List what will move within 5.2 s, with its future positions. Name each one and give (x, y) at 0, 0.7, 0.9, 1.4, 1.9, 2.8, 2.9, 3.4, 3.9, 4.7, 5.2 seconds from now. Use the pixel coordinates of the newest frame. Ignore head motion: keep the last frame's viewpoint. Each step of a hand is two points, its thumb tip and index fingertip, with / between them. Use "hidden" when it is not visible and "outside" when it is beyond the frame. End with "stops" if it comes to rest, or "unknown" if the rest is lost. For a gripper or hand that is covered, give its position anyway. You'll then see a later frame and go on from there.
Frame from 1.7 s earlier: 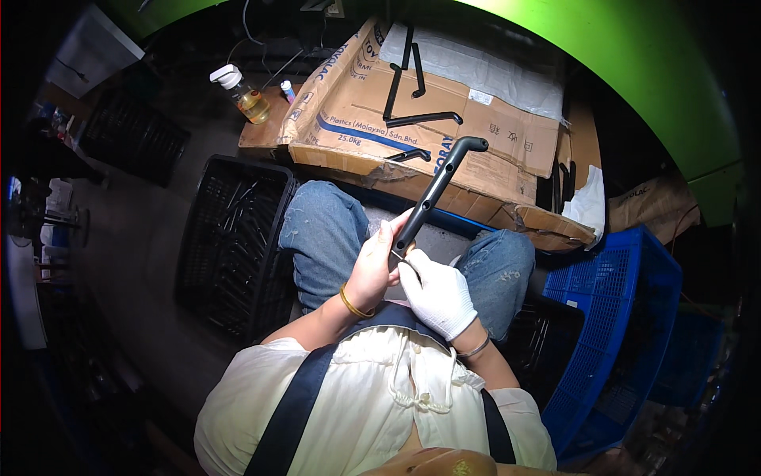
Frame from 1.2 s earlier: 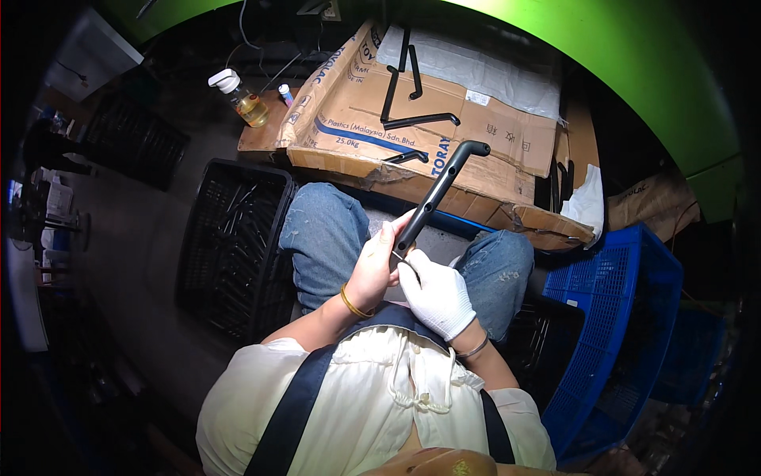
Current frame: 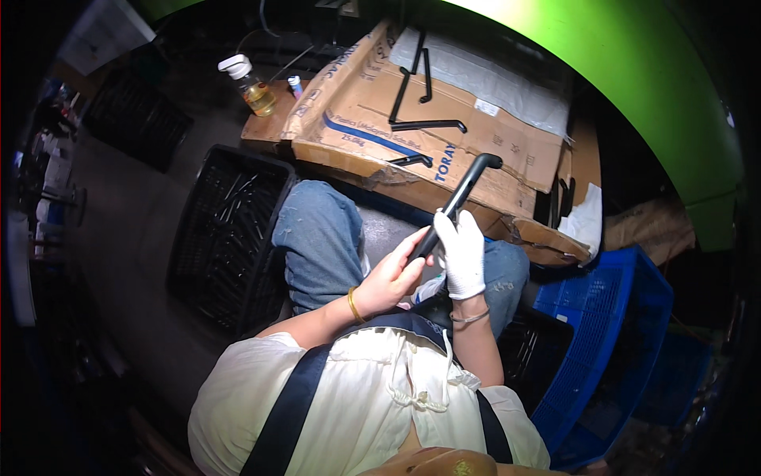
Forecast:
black plastic handle: (452, 207) (462, 217) (449, 228) (456, 236) (461, 247) (438, 212) (439, 213) (441, 212) (436, 213) (371, 252) (391, 240)
small trimming blade: hidden hidden hidden hidden hidden (420, 263) (420, 264) (420, 264) (423, 254) (427, 238) (401, 242)
left hand: (423, 268)/(428, 229) (434, 252)/(441, 240) (429, 268)/(440, 242) (433, 263)/(436, 260) (431, 282)/(448, 257) (404, 245)/(420, 229) (405, 247)/(420, 229) (411, 253)/(419, 231) (412, 254)/(420, 240) (386, 226)/(397, 234) (392, 240)/(402, 238)
right hand: (439, 218)/(442, 224) (451, 221)/(444, 216) (451, 221)/(438, 215) (462, 223)/(452, 221) (499, 205)/(481, 207) (422, 272)/(422, 271) (422, 272)/(422, 272) (419, 273)/(420, 274) (460, 250)/(459, 243) (427, 251)/(420, 245) (404, 251)/(405, 244)

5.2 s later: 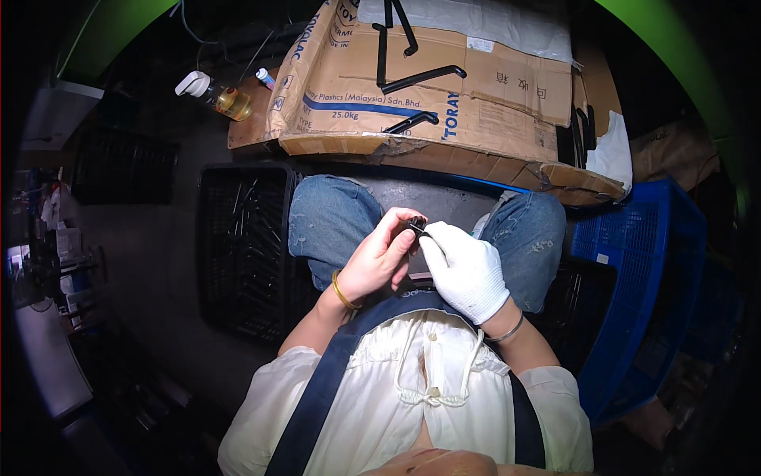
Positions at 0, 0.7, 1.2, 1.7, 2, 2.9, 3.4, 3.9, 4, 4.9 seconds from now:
black plastic handle: (410, 230) (408, 238) (408, 239) (403, 212) (394, 241) (387, 224) (379, 229) (388, 246) (376, 255) hidden
small trimming blade: (422, 232) (425, 238) (421, 240) (432, 200) (420, 221) (395, 257) (447, 218) hidden hidden hidden
left hand: (411, 230)/(422, 223) (416, 239)/(422, 233) (413, 242)/(418, 237) (403, 217)/(406, 197) (389, 249)/(404, 242) (392, 263)/(389, 251) (364, 282)/(372, 270) (317, 219)/(359, 233) (303, 191)/(340, 206) (304, 178)/(301, 169)
right hand: (428, 243)/(427, 233) (432, 245)/(434, 242) (432, 246)/(436, 245) (412, 221)/(419, 198) (420, 235)/(416, 226) (402, 269)/(403, 268) (446, 232)/(442, 241) (402, 231)/(405, 228) (399, 249)/(408, 237) (589, 264)/(575, 276)

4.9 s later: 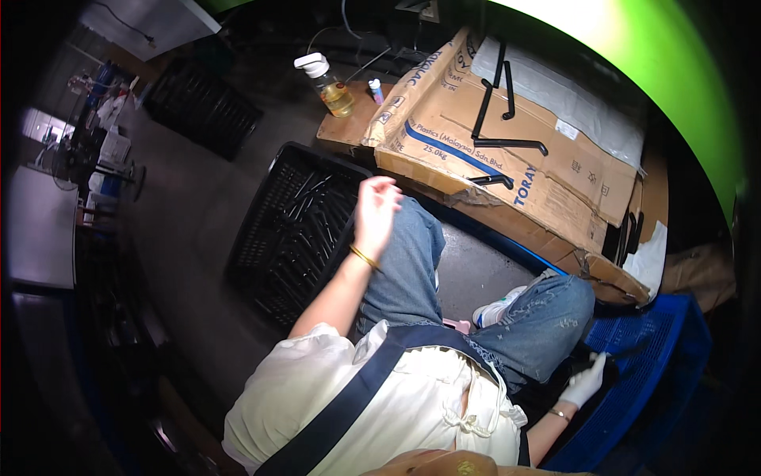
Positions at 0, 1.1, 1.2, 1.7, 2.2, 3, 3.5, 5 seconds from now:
black plastic handle: (486, 180) (495, 181) (495, 181) (536, 237) (519, 238) (525, 250) (520, 250) (505, 256)
left hand: (390, 191)/(389, 183) (471, 185)/(469, 178) (485, 176)/(478, 169) (506, 254)/(518, 263) (496, 276)/(510, 266) (492, 288)/(508, 276) (494, 295)/(505, 277) (484, 263)/(507, 269)
right hand: (599, 352)/(584, 360) (563, 400)/(558, 401) (581, 392)/(579, 390) (531, 245)/(530, 237) (528, 282)/(520, 284) (506, 309)/(501, 313) (492, 317)/(492, 315) (519, 320)/(518, 302)

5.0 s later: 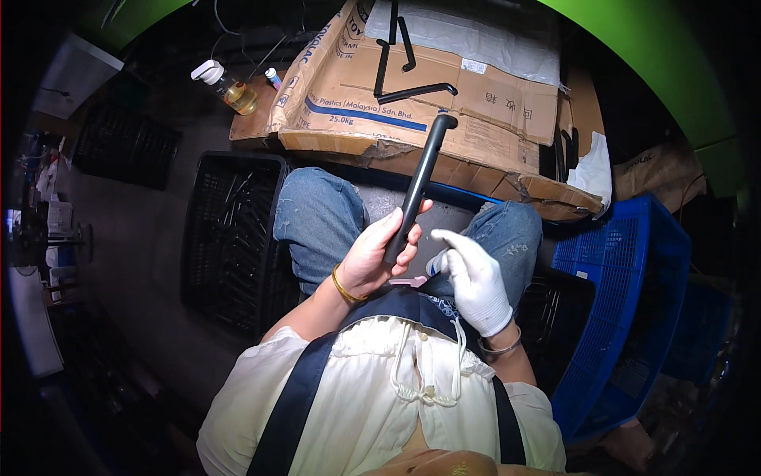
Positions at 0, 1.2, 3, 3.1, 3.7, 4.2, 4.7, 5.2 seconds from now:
black plastic handle: (416, 193) (436, 206) (440, 212) (438, 210) (443, 215) (440, 215) (418, 193) (421, 196)
left hand: (396, 206)/(425, 207) (406, 221)/(428, 218) (410, 225)/(433, 230) (408, 222)/(433, 228) (412, 225)/(435, 232) (411, 222)/(435, 227) (396, 212)/(417, 203) (398, 214)/(421, 205)
right hand: (450, 254)/(443, 236) (414, 265)/(421, 265) (420, 266)/(421, 265) (419, 265)/(419, 264) (420, 266)/(423, 266) (419, 264)/(421, 262) (412, 270)/(420, 268) (408, 271)/(416, 268)

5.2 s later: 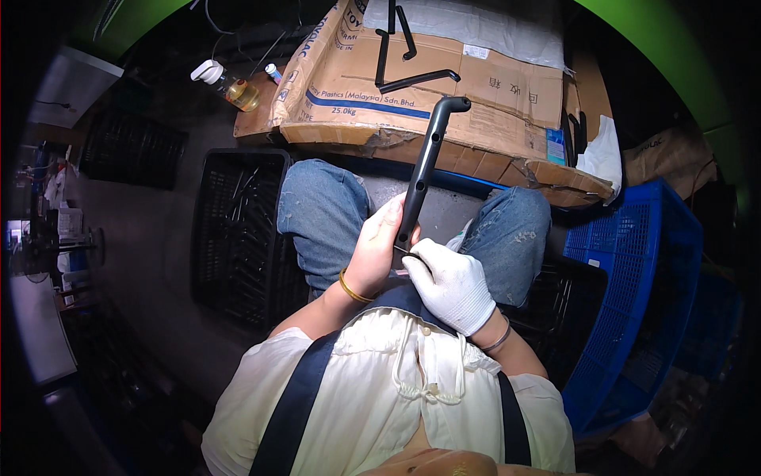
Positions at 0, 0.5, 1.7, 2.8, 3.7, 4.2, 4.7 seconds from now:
black plastic handle: (420, 183) (423, 184) (428, 187) (430, 184) (467, 214) (387, 232) (415, 225)
small trimming blade: (407, 251) (408, 251) (406, 254) (407, 252) hidden hidden (466, 192)
left hand: (396, 202)/(420, 193) (400, 201)/(427, 194) (403, 206)/(428, 199) (409, 206)/(427, 197) (435, 265)/(449, 235) (410, 221)/(417, 203) (424, 226)/(430, 221)
right hand: (408, 261)/(417, 257) (412, 259)/(416, 256) (410, 262)/(418, 261) (409, 261)/(418, 262) (494, 160)/(518, 149) (421, 192)/(429, 189) (456, 209)/(448, 210)

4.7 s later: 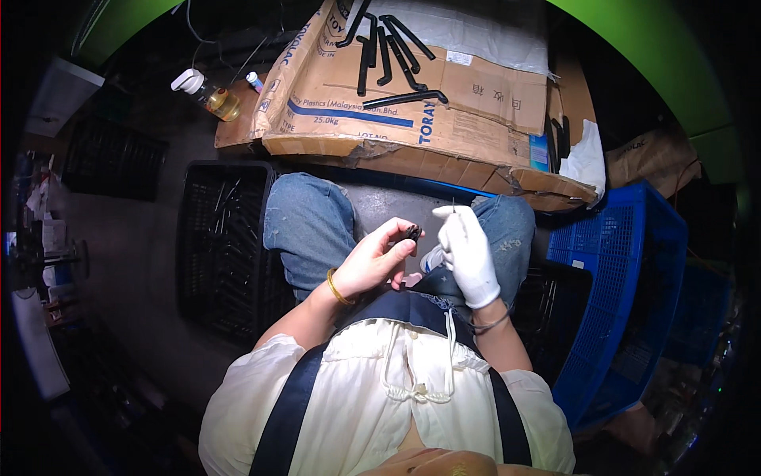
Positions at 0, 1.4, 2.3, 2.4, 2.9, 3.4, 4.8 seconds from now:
black plastic handle: (402, 240) (388, 256) (382, 243) (389, 228) (384, 225) (371, 230) (527, 253)
small trimming blade: (453, 207) hidden (416, 226) (402, 248) (393, 254) (388, 256) hidden
left hand: (412, 242)/(417, 236) (400, 258)/(408, 251) (383, 245)/(396, 244) (385, 251)/(391, 245) (389, 259)/(388, 248) (382, 262)/(379, 253) (410, 167)/(414, 157)
right hand: (443, 224)/(435, 225) (457, 228)/(455, 231) (410, 246)/(407, 237) (405, 256)/(404, 251) (397, 265)/(398, 262) (399, 260)/(398, 263) (519, 259)/(511, 268)

